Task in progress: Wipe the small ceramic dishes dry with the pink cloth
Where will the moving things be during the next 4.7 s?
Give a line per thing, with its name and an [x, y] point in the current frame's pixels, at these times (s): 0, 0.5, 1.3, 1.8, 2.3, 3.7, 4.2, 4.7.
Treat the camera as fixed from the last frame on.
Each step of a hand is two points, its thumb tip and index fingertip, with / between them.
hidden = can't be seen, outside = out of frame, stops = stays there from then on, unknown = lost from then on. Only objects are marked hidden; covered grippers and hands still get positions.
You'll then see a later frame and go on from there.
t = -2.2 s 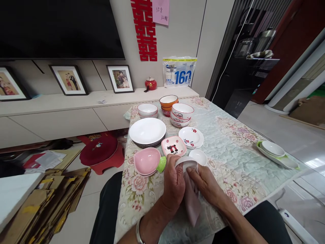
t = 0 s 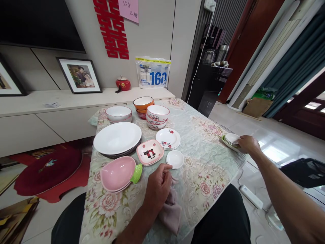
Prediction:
small white ceramic dish: [175, 159] [175, 159] [175, 158] [158, 166] [150, 162] [155, 163] hidden hidden
pink cloth: [171, 210] [171, 210] [171, 210] [171, 210] [172, 211] [170, 179] [168, 184] [167, 186]
left hand: [170, 172]/[173, 170] [168, 171]/[171, 169] [164, 166]/[167, 165] [148, 156]/[163, 151] [144, 155]/[153, 146] [161, 165]/[164, 153] [163, 165]/[169, 164] [159, 162]/[172, 160]
right hand: [239, 141]/[238, 143] [198, 142]/[197, 145] [179, 149]/[181, 153] [173, 152]/[172, 159] [170, 193]/[165, 193] [171, 158]/[166, 156] [166, 162]/[160, 162] [164, 164]/[158, 163]

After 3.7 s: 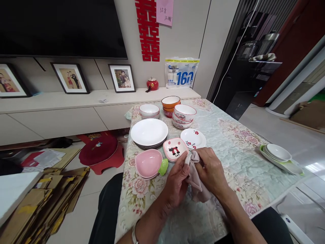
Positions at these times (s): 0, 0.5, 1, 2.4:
left hand: [190, 164]/[191, 152] [192, 164]/[197, 165] [187, 160]/[200, 161] [189, 160]/[198, 166]
right hand: [198, 159]/[193, 156] [194, 162]/[188, 160] [192, 164]/[186, 161] [195, 162]/[187, 158]

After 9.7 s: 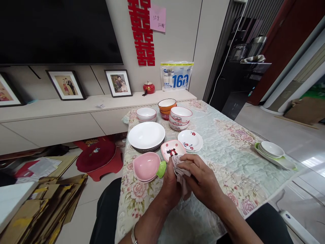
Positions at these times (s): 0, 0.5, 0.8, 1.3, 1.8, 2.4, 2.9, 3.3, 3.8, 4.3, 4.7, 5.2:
small white ceramic dish: hidden hidden hidden hidden hidden hidden [192, 165] [187, 163] [185, 168] [189, 166] [193, 165] hidden
pink cloth: [182, 175] [188, 180] [184, 173] [183, 172] [185, 172] [183, 172] [206, 171] [200, 162] [189, 179] [186, 173] [205, 171] [180, 170]
left hand: [175, 157]/[186, 157] [182, 165]/[185, 157] [187, 175]/[182, 162] [183, 169]/[183, 160] [186, 175]/[181, 160] [177, 158]/[191, 159] [188, 164]/[193, 163] [189, 164]/[189, 158] [194, 170]/[194, 166] [194, 171]/[196, 172] [196, 173]/[196, 169] [197, 174]/[195, 177]
right hand: [188, 172]/[177, 167] [191, 174]/[182, 170] [191, 172]/[181, 165] [186, 167]/[181, 165] [188, 166]/[182, 161] [188, 178]/[180, 174] [197, 163]/[195, 157] [195, 158]/[194, 152] [191, 161]/[186, 157] [187, 165]/[183, 165] [201, 153]/[198, 153] [185, 169]/[181, 169]

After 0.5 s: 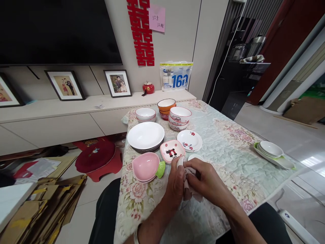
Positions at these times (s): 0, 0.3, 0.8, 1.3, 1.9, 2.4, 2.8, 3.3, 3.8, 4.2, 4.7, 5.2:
small white ceramic dish: hidden hidden hidden hidden hidden [192, 165] [186, 163] [184, 168] [188, 166] [192, 165] hidden hidden
pink cloth: [187, 180] [183, 173] [182, 172] [184, 172] [183, 172] [205, 171] [199, 161] [188, 179] [185, 173] [204, 171] [179, 170] [183, 169]
left hand: [181, 165]/[184, 157] [186, 175]/[181, 162] [182, 169]/[183, 160] [185, 175]/[180, 160] [176, 158]/[190, 159] [187, 164]/[192, 163] [187, 164]/[188, 158] [193, 170]/[193, 166] [193, 171]/[195, 172] [195, 173]/[195, 169] [196, 174]/[194, 177] [193, 171]/[193, 167]
right hand: [190, 174]/[181, 170] [190, 172]/[180, 165] [185, 167]/[180, 165] [187, 166]/[181, 161] [187, 178]/[180, 174] [196, 163]/[195, 157] [194, 158]/[193, 152] [190, 161]/[185, 157] [186, 165]/[183, 165] [200, 152]/[197, 153] [184, 169]/[180, 169] [188, 164]/[185, 164]

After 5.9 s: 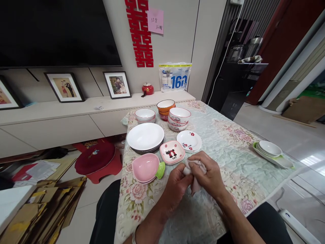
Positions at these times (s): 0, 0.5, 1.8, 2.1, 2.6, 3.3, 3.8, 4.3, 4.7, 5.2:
small white ceramic dish: [187, 170] [188, 166] [188, 168] [181, 167] [190, 166] [186, 168] [189, 165] [186, 168] [186, 166] [187, 164]
pink cloth: [196, 176] [197, 175] [196, 178] [186, 186] [202, 177] [195, 176] [199, 177] [193, 178] [188, 185] [195, 178]
left hand: [197, 173]/[196, 172] [194, 171]/[193, 167] [194, 173]/[193, 171] [193, 170]/[194, 167] [195, 174]/[195, 171] [195, 171]/[194, 171] [193, 172]/[194, 167] [194, 172]/[193, 172] [193, 171]/[193, 171] [191, 170]/[192, 163]
right hand: [192, 162]/[189, 161] [195, 157]/[191, 156] [195, 160]/[190, 159] [188, 168]/[182, 167] [195, 159]/[192, 159] [193, 163]/[187, 161] [196, 158]/[192, 157] [190, 163]/[186, 162] [188, 167]/[182, 166] [193, 160]/[190, 159]

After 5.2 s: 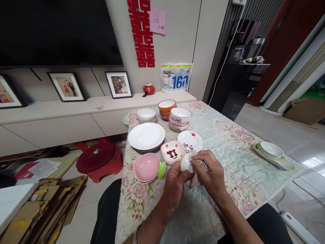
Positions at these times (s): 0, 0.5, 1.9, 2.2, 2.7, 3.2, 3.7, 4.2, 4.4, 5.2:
small white ceramic dish: [187, 164] [186, 166] [191, 164] [187, 164] [189, 162] [184, 160] [184, 160] [192, 165] stops
pink cloth: [196, 178] [195, 179] [200, 176] [194, 181] [198, 177] [193, 182] [192, 186] [205, 178] [210, 178] [205, 181]
left hand: [192, 170]/[193, 163] [193, 170]/[193, 167] [194, 172]/[194, 171] [192, 170]/[192, 168] [191, 168]/[191, 162] [188, 165]/[186, 159] [190, 166]/[189, 160] [195, 173]/[194, 174] [196, 172]/[196, 169] [196, 174]/[194, 178]
right hand: [194, 160]/[191, 159] [193, 161]/[191, 161] [198, 157]/[195, 158] [193, 161]/[191, 161] [196, 158]/[196, 159] [193, 163]/[190, 164] [192, 165]/[187, 166] [198, 156]/[196, 156] [202, 155]/[199, 155] [199, 159]/[195, 158]

